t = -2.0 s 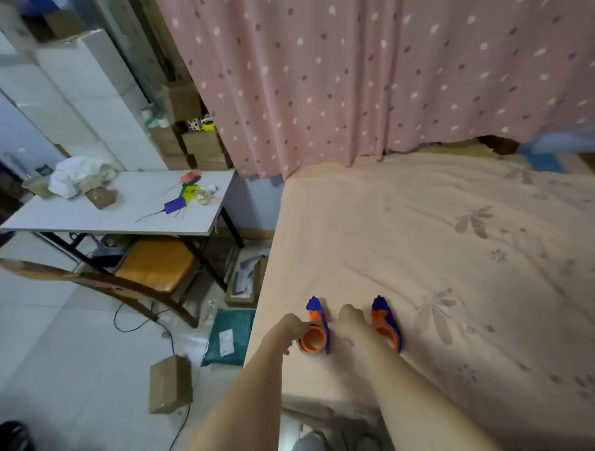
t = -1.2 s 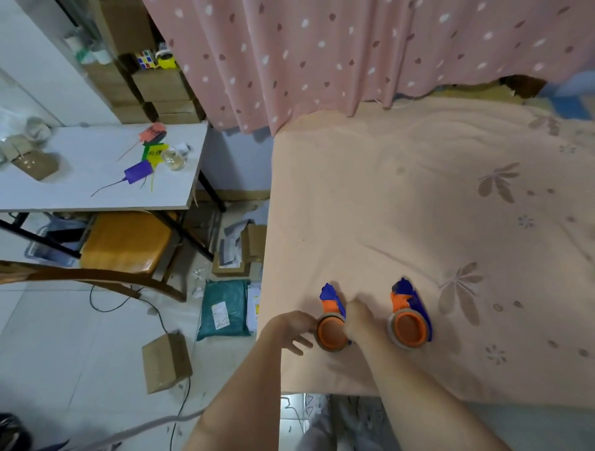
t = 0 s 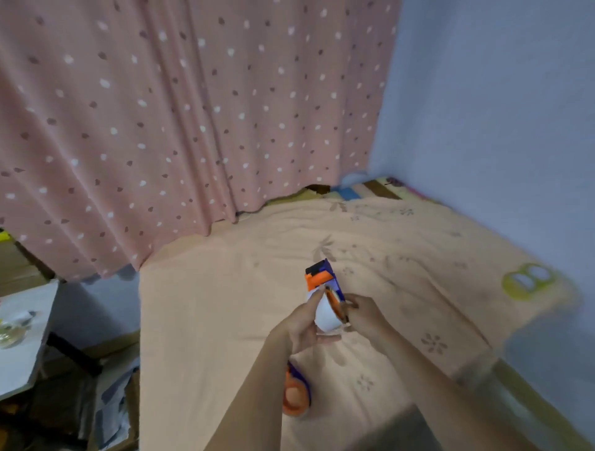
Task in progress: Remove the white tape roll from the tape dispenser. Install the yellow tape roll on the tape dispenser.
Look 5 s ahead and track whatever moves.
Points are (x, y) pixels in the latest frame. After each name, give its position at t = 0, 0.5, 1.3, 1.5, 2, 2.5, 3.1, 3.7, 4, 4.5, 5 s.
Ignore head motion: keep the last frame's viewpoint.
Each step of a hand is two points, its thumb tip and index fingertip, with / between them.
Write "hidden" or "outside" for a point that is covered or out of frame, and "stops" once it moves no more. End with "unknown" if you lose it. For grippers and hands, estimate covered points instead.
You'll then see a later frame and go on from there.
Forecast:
blue and orange tape dispenser: (324, 285) (476, 259) (503, 219) (501, 214) (500, 203) (488, 204) (485, 207) (470, 224) (468, 230) (456, 239) (475, 236)
white tape roll: (327, 311) (492, 283) (510, 227) (509, 220) (523, 204) (520, 201) (523, 200) (524, 207) (521, 221) (504, 234) (522, 227)
left hand: (328, 285)/(339, 299) (476, 261)/(476, 275) (495, 222)/(488, 232) (490, 220)/(487, 231) (493, 208)/(488, 217) (483, 209)/(483, 214) (484, 211)/(481, 217) (462, 225)/(459, 229) (459, 230)/(456, 235) (449, 238)/(444, 244) (468, 233)/(464, 240)
right hand: (334, 301)/(329, 306) (484, 266)/(469, 263) (504, 223)/(499, 226) (502, 217)/(499, 221) (500, 218)/(491, 213) (496, 217)/(483, 213) (495, 222)/(483, 216) (496, 231)/(489, 218) (496, 251)/(490, 236) (487, 265)/(472, 248) (500, 263)/(491, 248)

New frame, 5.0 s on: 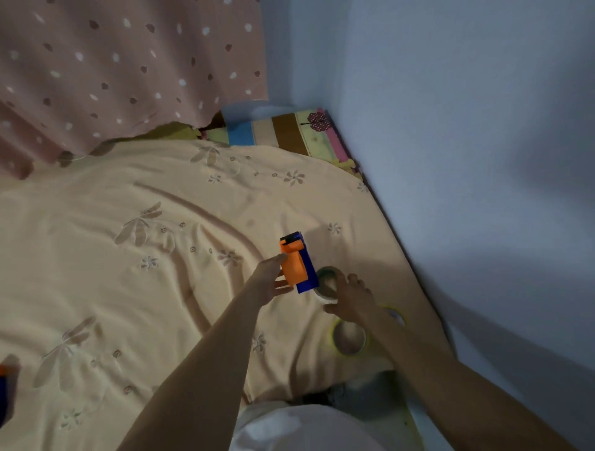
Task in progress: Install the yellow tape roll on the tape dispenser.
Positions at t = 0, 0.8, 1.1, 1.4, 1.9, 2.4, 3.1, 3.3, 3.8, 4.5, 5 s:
blue and orange tape dispenser: (297, 262) (289, 279) (274, 274) (274, 276) (276, 261) (278, 238) (291, 239) (293, 239) (290, 237) (265, 244) (238, 245)
white tape roll: (327, 284) (325, 299) stops
yellow tape roll: (349, 337) (343, 333) (346, 313) (345, 308) (329, 282) (303, 253) (292, 262) (290, 264) (283, 260) (266, 266) (242, 265)
left hand: (288, 255)/(288, 260) (280, 274)/(278, 277) (262, 269)/(262, 272) (263, 270)/(262, 273) (264, 257)/(262, 258) (270, 248)/(277, 254) (274, 257)/(290, 265) (281, 263)/(293, 262) (264, 262)/(276, 259) (232, 268)/(252, 272) (222, 273)/(229, 275)
right hand: (323, 308)/(339, 275) (348, 356)/(338, 318) (344, 339)/(342, 296) (343, 338)/(339, 293) (319, 289)/(335, 264) (295, 253)/(298, 241) (287, 267)/(290, 254) (285, 263)/(287, 252) (293, 268)/(304, 256) (267, 270)/(278, 264) (241, 268)/(250, 262)

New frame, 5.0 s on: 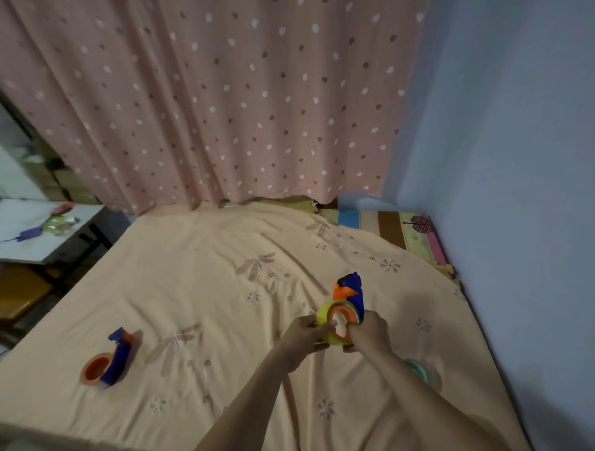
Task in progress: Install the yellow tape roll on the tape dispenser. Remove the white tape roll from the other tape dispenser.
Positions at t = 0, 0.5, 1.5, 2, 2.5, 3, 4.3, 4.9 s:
blue and orange tape dispenser: (349, 301) (290, 321) (23, 397) outside outside outside (20, 337) (20, 338)
blue and orange tape dispenser: (112, 359) (112, 359) (112, 359) (112, 359) (112, 359) (112, 359) (115, 350) (111, 321)
white tape roll: (97, 369) (97, 369) (97, 369) (97, 369) (97, 369) (97, 369) hidden (84, 337)
yellow tape roll: (338, 322) (280, 344) (13, 426) outside outside outside (5, 354) (4, 352)
left hand: (335, 318)/(335, 323) (271, 339)/(273, 350) (25, 415)/(40, 420) outside outside outside (38, 326)/(47, 329) (80, 321)/(92, 329)
right hand: (344, 322)/(351, 320) (291, 342)/(292, 351) (60, 408)/(58, 418) outside/(7, 394) (6, 338)/(12, 344) (20, 351)/(20, 355) (72, 362)/(114, 346) (73, 334)/(82, 331)

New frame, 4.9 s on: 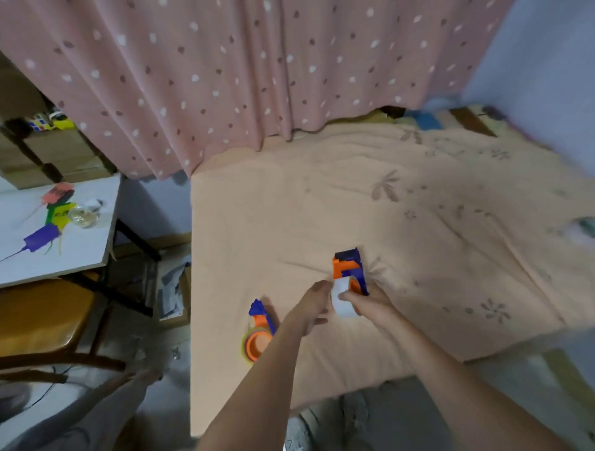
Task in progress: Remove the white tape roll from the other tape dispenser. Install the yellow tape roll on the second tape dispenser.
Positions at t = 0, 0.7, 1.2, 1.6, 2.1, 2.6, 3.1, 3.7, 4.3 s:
blue and orange tape dispenser: (351, 273) (547, 258) outside outside outside outside outside (577, 196) (591, 196)
white tape roll: (346, 297) (547, 286) outside outside outside outside outside outside outside
left hand: (332, 282)/(335, 288) (546, 255)/(535, 269) outside outside outside outside outside (578, 195)/(573, 201) (592, 191)/(590, 194)
right hand: (340, 296)/(348, 290) (562, 271)/(561, 253) outside outside outside outside outside outside outside

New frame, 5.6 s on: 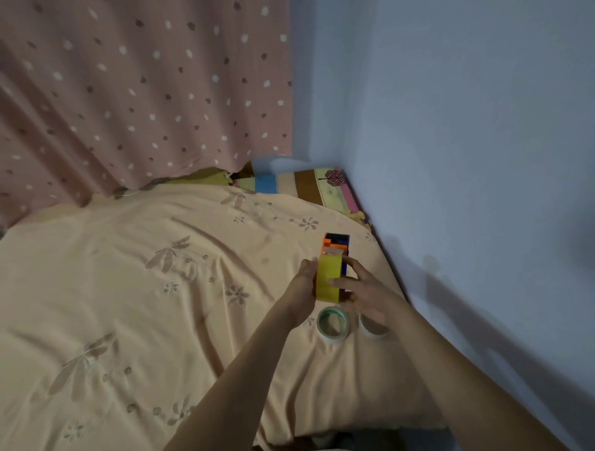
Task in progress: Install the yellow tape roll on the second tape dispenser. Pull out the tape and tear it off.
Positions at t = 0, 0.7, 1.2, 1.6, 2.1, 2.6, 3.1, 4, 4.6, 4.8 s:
blue and orange tape dispenser: (335, 252) (318, 256) (261, 268) (160, 305) outside outside outside outside outside outside
yellow tape roll: (329, 278) (307, 277) (251, 287) (148, 331) outside outside outside outside outside outside
left hand: (317, 263)/(320, 274) (288, 270)/(294, 274) (248, 279)/(245, 284) (134, 324)/(146, 335) outside outside outside outside outside outside
right hand: (326, 283)/(331, 259) (316, 280)/(323, 277) (258, 282)/(267, 284) (168, 326)/(171, 327) outside outside outside outside outside outside

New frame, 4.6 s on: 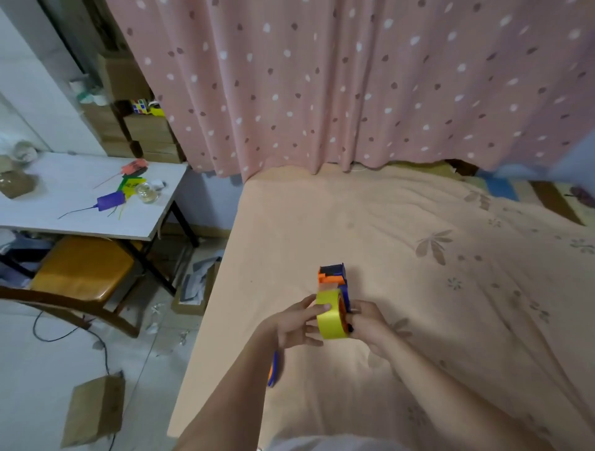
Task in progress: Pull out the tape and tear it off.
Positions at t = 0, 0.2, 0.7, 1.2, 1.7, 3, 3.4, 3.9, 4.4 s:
blue and orange tape dispenser: (335, 287) (334, 271) (335, 261) (336, 271) (341, 269) (350, 266) (347, 260) (354, 259) (354, 261)
yellow tape roll: (331, 313) (335, 301) (336, 293) (339, 303) (342, 299) (345, 294) (337, 289) (344, 288) (339, 289)
left hand: (332, 308)/(331, 301) (346, 302)/(340, 286) (348, 296)/(335, 265) (351, 303)/(335, 271) (359, 289)/(340, 270) (360, 307)/(346, 261) (346, 305)/(348, 263) (356, 279)/(355, 267) (349, 282)/(354, 261)
right hand: (343, 320)/(334, 310) (337, 300)/(328, 294) (333, 275)/(336, 270) (345, 282)/(340, 280) (345, 280)/(345, 284) (359, 229)/(355, 230) (358, 219)/(358, 220) (356, 202)/(353, 201) (377, 199)/(372, 191)

